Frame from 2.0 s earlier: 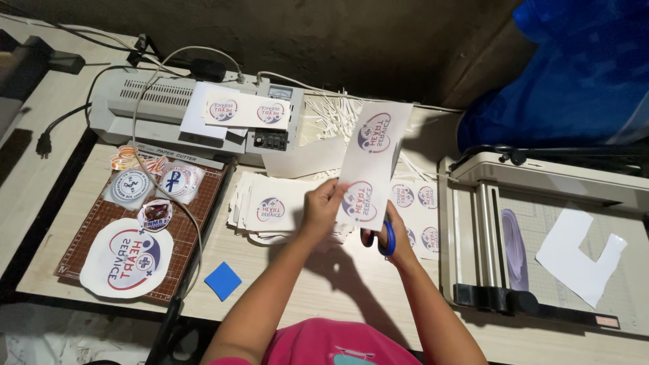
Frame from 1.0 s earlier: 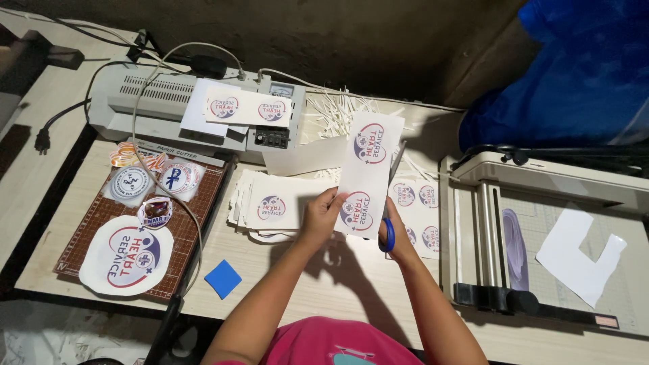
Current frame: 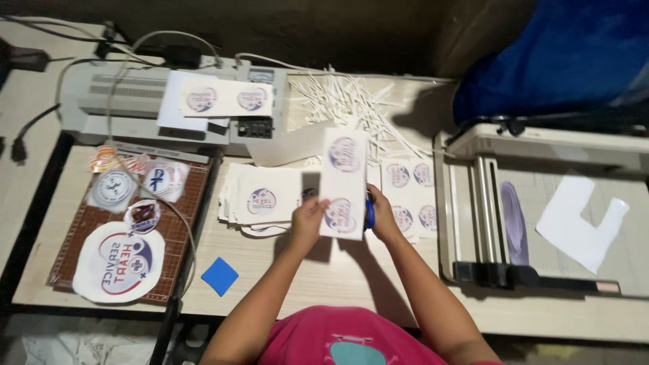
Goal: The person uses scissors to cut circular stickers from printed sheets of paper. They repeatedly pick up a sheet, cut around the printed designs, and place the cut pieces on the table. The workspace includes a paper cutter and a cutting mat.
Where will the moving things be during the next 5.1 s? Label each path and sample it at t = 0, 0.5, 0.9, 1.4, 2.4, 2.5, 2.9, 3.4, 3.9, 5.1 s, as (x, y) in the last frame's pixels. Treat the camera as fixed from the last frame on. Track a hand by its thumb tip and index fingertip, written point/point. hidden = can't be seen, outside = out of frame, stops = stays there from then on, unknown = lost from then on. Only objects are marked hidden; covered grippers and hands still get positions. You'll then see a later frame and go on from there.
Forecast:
blue-handled scissors: (369, 203) (431, 204) (423, 201) (417, 197) (425, 201) (421, 196) (346, 189) (342, 187) (398, 167) (362, 211)
printed sheet with two logos: (344, 184) (389, 197) (395, 201) (389, 195) (403, 208) stops
printed sheet with two logos: (282, 196) (282, 196) (282, 196) (282, 196) (282, 196) (282, 196) (282, 196) (282, 196) (324, 167) (300, 158)
left hand: (328, 203)/(331, 201) (375, 205)/(374, 208) (377, 215)/(375, 204) (377, 216)/(382, 209) (389, 215)/(388, 197) (363, 210)/(365, 197) (312, 223)/(304, 194) (313, 224)/(306, 200) (306, 190)/(328, 195) (299, 173)/(306, 177)
right hand: (357, 201)/(358, 186) (414, 213)/(432, 201) (414, 208)/(432, 196) (418, 211)/(427, 191) (411, 211)/(431, 200) (411, 209)/(428, 195) (331, 197)/(344, 185) (332, 198)/(341, 183) (376, 183)/(389, 160) (356, 239)/(349, 210)

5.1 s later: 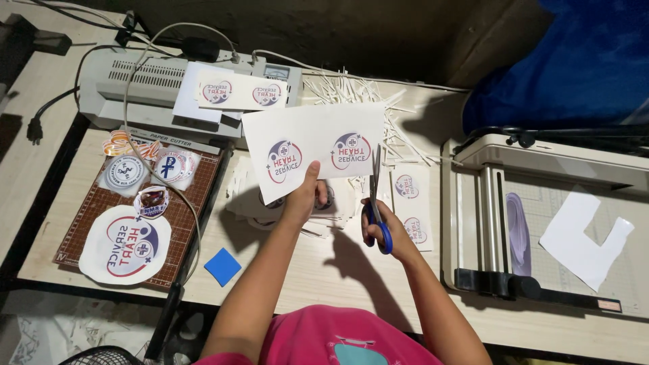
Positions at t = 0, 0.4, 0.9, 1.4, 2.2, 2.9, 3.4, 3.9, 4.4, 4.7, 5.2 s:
blue-handled scissors: (374, 203) (377, 199) (383, 191) (385, 167) (370, 225) (364, 214) (370, 203) (382, 199) (385, 194) (390, 188) (388, 193)
printed sheet with two logos: (315, 148) (323, 155) (327, 160) (321, 182) (330, 112) (347, 114) (358, 131) (367, 145) (367, 147) (373, 159) (364, 175)
left hand: (316, 162)/(322, 166) (322, 167)/(325, 179) (325, 174)/(328, 186) (310, 186)/(308, 189) (308, 130)/(301, 144) (322, 134)/(318, 144) (331, 145)/(330, 151) (343, 155)/(343, 155) (344, 158)/(347, 160) (350, 168)/(353, 174) (349, 180)/(351, 182)
right hand: (367, 229)/(361, 202) (371, 225)/(363, 198) (370, 206)/(365, 186) (379, 179)/(371, 165) (368, 258)/(364, 214) (352, 236)/(354, 217) (358, 227)/(357, 207) (362, 215)/(365, 203) (378, 219)/(365, 191) (373, 203)/(373, 182) (375, 192)/(372, 185)

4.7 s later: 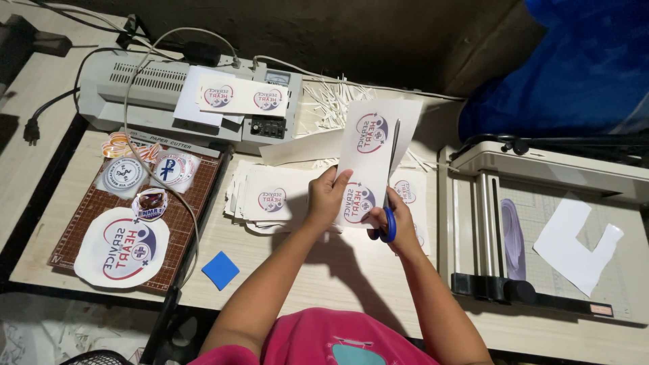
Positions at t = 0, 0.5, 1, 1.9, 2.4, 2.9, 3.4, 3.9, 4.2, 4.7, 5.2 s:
blue-handled scissors: (388, 193) (386, 198) (388, 180) (411, 164) (367, 204) (368, 201) (374, 195) (386, 186) (394, 164) (369, 209) (360, 213)
printed sheet with two logos: (372, 164) (362, 180) (342, 195) (322, 155) (313, 153) (315, 156) (323, 162) (332, 185) (355, 193) (317, 119) (333, 124)
left hand: (350, 173)/(352, 178) (348, 185)/(349, 187) (330, 191)/(333, 193) (342, 164)/(345, 182) (335, 157)/(336, 172) (338, 159)/(335, 183) (341, 169)/(332, 201) (333, 203)/(321, 215) (349, 218)/(344, 221) (311, 144)/(306, 159) (322, 147)/(311, 161)
right hand: (372, 206)/(372, 187) (374, 197)/(370, 190) (382, 183)/(378, 186) (385, 179)/(403, 157) (368, 237)/(355, 198) (359, 221)/(356, 203) (368, 215)/(361, 194) (397, 195)/(366, 189) (368, 181)/(381, 159) (365, 228)/(364, 195) (352, 237)/(347, 216)

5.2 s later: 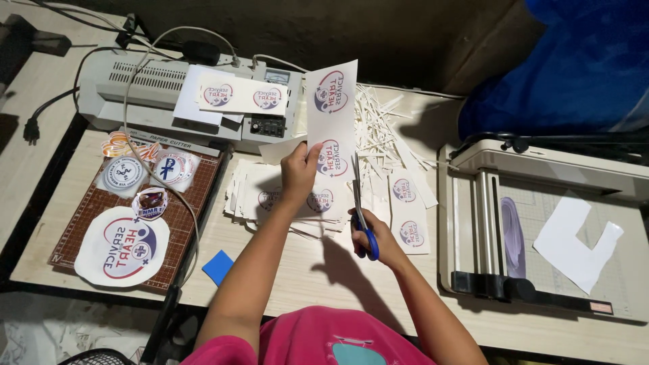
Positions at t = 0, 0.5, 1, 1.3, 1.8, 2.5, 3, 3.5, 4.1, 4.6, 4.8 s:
blue-handled scissors: (359, 211) (365, 200) (378, 196) (379, 207) (386, 200) (389, 198) (381, 186) (419, 167) (420, 162) (399, 142) (374, 148)
printed sheet with two logos: (332, 123) (343, 131) (357, 140) (357, 147) (364, 158) (367, 177) (350, 181) (390, 212) (395, 211) (399, 206) (405, 198)
long blank paper offcut strip: (416, 172) (416, 172) (416, 172) (416, 172) (416, 172) (416, 172) (416, 172) (416, 172) (412, 155) (391, 160) (368, 159)
left hand: (321, 145)/(310, 159) (332, 153)/(326, 164) (343, 161)/(346, 165) (345, 166)/(350, 167) (348, 175)/(345, 182) (355, 193)/(348, 201) (344, 196)/(348, 199) (384, 221)/(384, 227) (387, 222)/(379, 213) (390, 216)/(385, 204) (383, 219)/(380, 200)
right hand: (351, 235)/(347, 214) (361, 225)/(351, 201) (362, 207)/(360, 194) (362, 209)/(360, 196) (364, 201)/(367, 185) (367, 196)/(372, 176) (371, 195)/(374, 182) (415, 181)/(426, 167) (425, 176)/(427, 165) (399, 156)/(403, 144) (376, 162)/(378, 147)

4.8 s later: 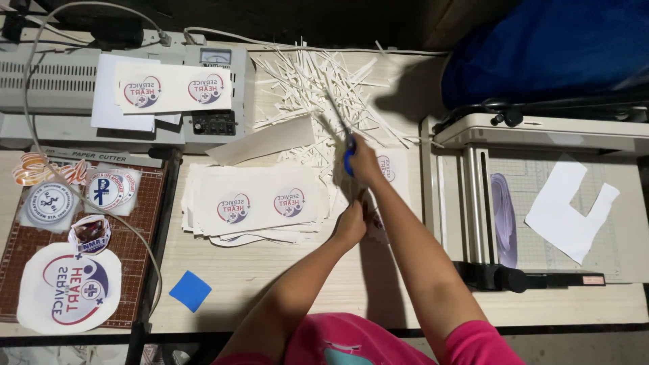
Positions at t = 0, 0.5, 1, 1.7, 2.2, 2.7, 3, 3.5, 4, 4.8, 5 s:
blue-handled scissors: (348, 137) (390, 189) (382, 190) (337, 200) (346, 194) (358, 181) (380, 177) (392, 190) (402, 187) (373, 182) (373, 185)
printed sheet with two logos: (386, 189) (382, 202) stops
printed sheet with two logos: (263, 141) (263, 141) (263, 141) (263, 138) (281, 163) (300, 201) (301, 188) (273, 179) stops
long blank paper offcut strip: (342, 152) (325, 149) stops
left hand: (364, 215)/(359, 194) (369, 214)/(367, 196) (269, 212)/(266, 196) (243, 174)/(233, 157) (269, 199)/(263, 193) (286, 254)/(285, 247) (295, 246)/(295, 237) (272, 201)/(281, 220) (270, 189)/(280, 189) stops
right hand: (351, 153)/(353, 135) (380, 199)/(399, 182) (381, 207)/(390, 183) (321, 210)/(334, 193) (341, 190)/(337, 188) (345, 190)/(353, 174) (354, 192)/(371, 170) (386, 196)/(400, 180) (398, 204)/(412, 186) (371, 196)/(382, 181) (363, 199)/(379, 183)

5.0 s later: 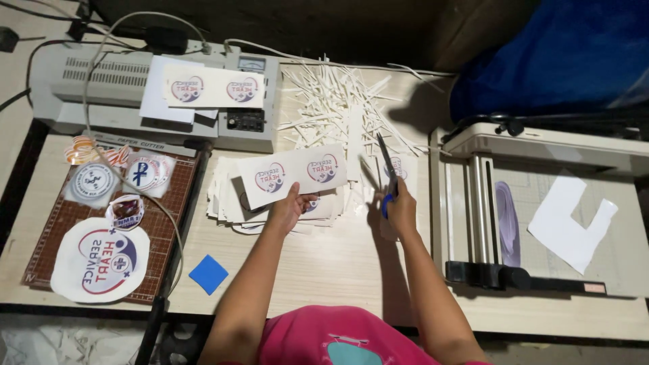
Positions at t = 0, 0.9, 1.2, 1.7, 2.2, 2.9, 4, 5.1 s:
blue-handled scissors: (391, 180) (354, 212) (354, 212) (356, 206) (371, 192) (362, 187) (342, 226) (367, 217)
printed sheet with two logos: (293, 174) (295, 171) (297, 172) (305, 175) (307, 179) (316, 151) (311, 139) (342, 165)
left hand: (297, 181)/(306, 181) (298, 179)/(308, 179) (300, 180)/(307, 181) (304, 185)/(308, 185) (305, 193)/(306, 195) (299, 164)/(300, 172) (292, 152)/(287, 166) (323, 174)/(327, 174)
right hand: (382, 192)/(397, 179) (347, 231)/(342, 210) (343, 229)/(344, 216) (347, 220)/(346, 208) (372, 192)/(354, 199) (348, 204)/(353, 184) (337, 252)/(330, 226) (343, 226)/(344, 204)

